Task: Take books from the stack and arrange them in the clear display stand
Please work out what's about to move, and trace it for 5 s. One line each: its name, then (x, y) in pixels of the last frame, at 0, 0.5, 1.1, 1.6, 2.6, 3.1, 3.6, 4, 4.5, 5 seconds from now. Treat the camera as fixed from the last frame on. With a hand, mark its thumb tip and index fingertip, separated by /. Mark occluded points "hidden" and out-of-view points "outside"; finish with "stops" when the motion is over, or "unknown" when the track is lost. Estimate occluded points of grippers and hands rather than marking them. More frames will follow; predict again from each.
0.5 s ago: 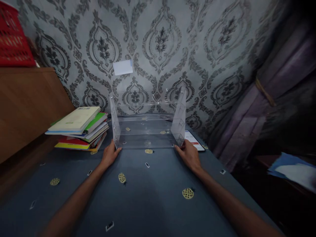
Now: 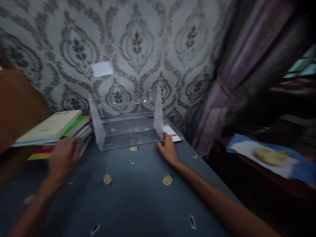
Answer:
black smartphone: (172, 134) (172, 134) (185, 149) (190, 155) (195, 159) (193, 159) (193, 159) (193, 159) (193, 159) (187, 154)
right hand: (159, 142)/(161, 134) (172, 141)/(182, 130) (188, 156)/(201, 144) (189, 174)/(223, 158) (187, 179)/(227, 167) (185, 177)/(224, 168) (186, 177)/(225, 168) (186, 177)/(224, 168) (186, 177)/(220, 166) (187, 165)/(195, 150)

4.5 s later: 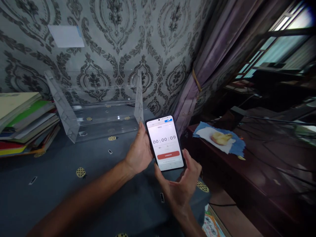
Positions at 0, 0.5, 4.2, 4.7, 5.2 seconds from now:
black smartphone: (165, 144) (162, 139) (148, 120) stops
cream and green paperback book: (14, 105) (14, 105) hidden (11, 110) (22, 126)
left hand: (141, 119)/(168, 124) (154, 125)/(161, 127) unknown
right hand: (158, 161)/(187, 148) (161, 149)/(169, 136) (151, 130)/(156, 123) unknown

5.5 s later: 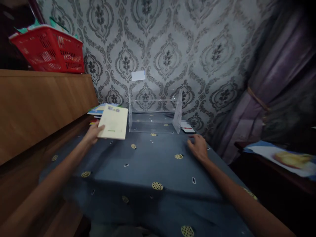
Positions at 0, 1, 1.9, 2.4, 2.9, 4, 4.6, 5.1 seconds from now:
cream and green paperback book: (114, 122) (141, 157) (141, 154) (141, 156) (145, 156) (151, 124) (149, 150) (149, 154)
left hand: (108, 124)/(106, 123) (135, 147)/(138, 142) (156, 179)/(159, 164) (134, 151)/(132, 142) (139, 143)/(138, 140) (143, 129)/(144, 126) (133, 151)/(147, 149) (139, 141)/(141, 138)
right hand: (188, 139)/(187, 137) (142, 144)/(140, 139) (153, 143)/(151, 136) (151, 144)/(149, 141) (150, 146)/(153, 133) (161, 129)/(160, 128) (160, 151)/(153, 150) (145, 143)/(142, 138)

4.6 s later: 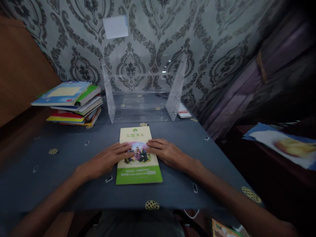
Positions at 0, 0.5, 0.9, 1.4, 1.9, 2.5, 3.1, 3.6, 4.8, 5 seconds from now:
cream and green paperback book: (138, 154) (138, 155) (137, 155) (137, 155) (138, 153) (138, 152) (136, 153) (137, 155) (130, 153) (125, 145)
left hand: (117, 157)/(135, 154) (124, 140)/(127, 134) (124, 139)/(127, 131) (134, 140)/(145, 134) (143, 171)/(164, 173) (123, 143)/(128, 137) (123, 143)/(127, 137) (122, 145)/(125, 138) (139, 206)/(143, 185) (122, 180)/(125, 172)
right hand: (153, 153)/(143, 152) (132, 141)/(128, 133) (148, 134)/(143, 130) (151, 132)/(144, 124) (148, 135)/(144, 125) (121, 179)/(114, 173) (143, 176)/(136, 154) (142, 138)/(140, 128) (146, 139)/(146, 131) (148, 145)/(149, 139)

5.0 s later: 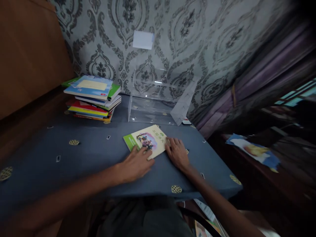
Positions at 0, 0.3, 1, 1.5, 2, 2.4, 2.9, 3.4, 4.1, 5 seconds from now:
cream and green paperback book: (147, 142) (147, 142) (150, 144) (155, 142) (153, 140) (151, 143) (150, 143) (152, 144) (152, 143) (151, 148)
left hand: (152, 171)/(152, 165) (145, 157)/(147, 150) (154, 140)/(151, 141) (170, 141)/(171, 144) (172, 153)/(176, 153) (155, 140)/(156, 134) (135, 141)/(135, 135) (134, 142)/(134, 137) (134, 142)/(133, 138) (152, 134)/(141, 136)
right hand: (165, 143)/(164, 139) (167, 145)/(165, 142) (171, 139)/(164, 136) (177, 136)/(175, 126) (175, 140)/(170, 131) (171, 140)/(165, 134) (147, 138)/(141, 133) (152, 150)/(145, 142) (164, 161)/(158, 148) (169, 157)/(163, 146)

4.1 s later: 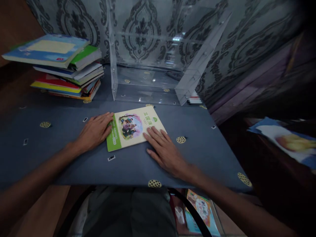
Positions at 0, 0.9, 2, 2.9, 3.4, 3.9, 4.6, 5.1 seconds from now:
cream and green paperback book: (135, 127) (133, 133) (139, 100) (147, 133) (144, 132) (136, 131) (142, 132) (139, 133)
left hand: (112, 125)/(115, 120) (137, 115)/(124, 118) (140, 69)/(125, 84) (153, 156)/(147, 150) (132, 114)/(134, 109) (130, 116)/(127, 116) (145, 130)/(148, 121) (131, 124)/(133, 115)
right hand: (147, 150)/(141, 134) (154, 145)/(149, 131) (156, 111)/(161, 98) (164, 115)/(160, 111) (159, 120)/(156, 114) (145, 136)/(148, 121) (161, 132)/(163, 119) (129, 151)/(131, 131)

